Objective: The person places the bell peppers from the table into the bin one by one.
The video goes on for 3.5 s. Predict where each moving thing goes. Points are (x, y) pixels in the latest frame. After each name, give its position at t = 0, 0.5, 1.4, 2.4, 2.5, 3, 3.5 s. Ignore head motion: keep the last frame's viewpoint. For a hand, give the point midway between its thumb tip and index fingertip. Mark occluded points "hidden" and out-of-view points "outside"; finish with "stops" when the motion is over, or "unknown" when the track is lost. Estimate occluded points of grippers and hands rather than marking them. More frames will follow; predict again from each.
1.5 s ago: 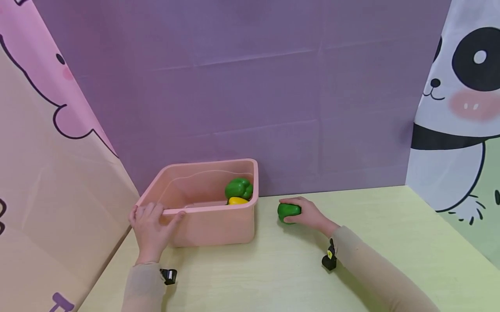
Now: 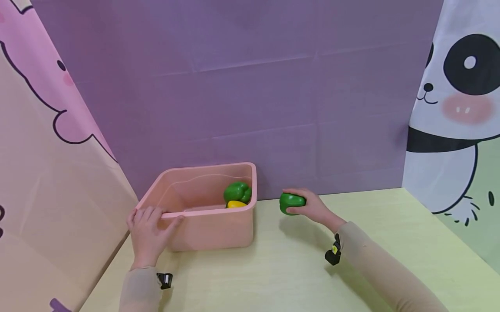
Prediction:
green bell pepper: (291, 204) (290, 200) (287, 191) (282, 186) (281, 185) (276, 180) (268, 178)
right hand: (278, 199) (276, 196) (273, 188) (267, 182) (266, 181) (262, 177) (253, 175)

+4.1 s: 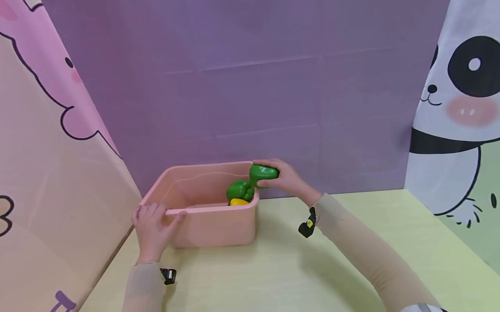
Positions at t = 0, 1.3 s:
green bell pepper: (263, 175) (236, 180)
right hand: (249, 172) (222, 178)

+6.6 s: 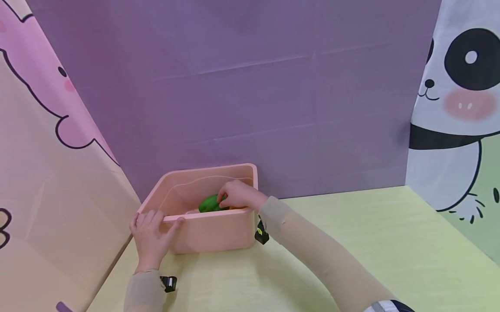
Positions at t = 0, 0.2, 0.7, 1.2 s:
right hand: (213, 203) (212, 202) (213, 197) (234, 198)

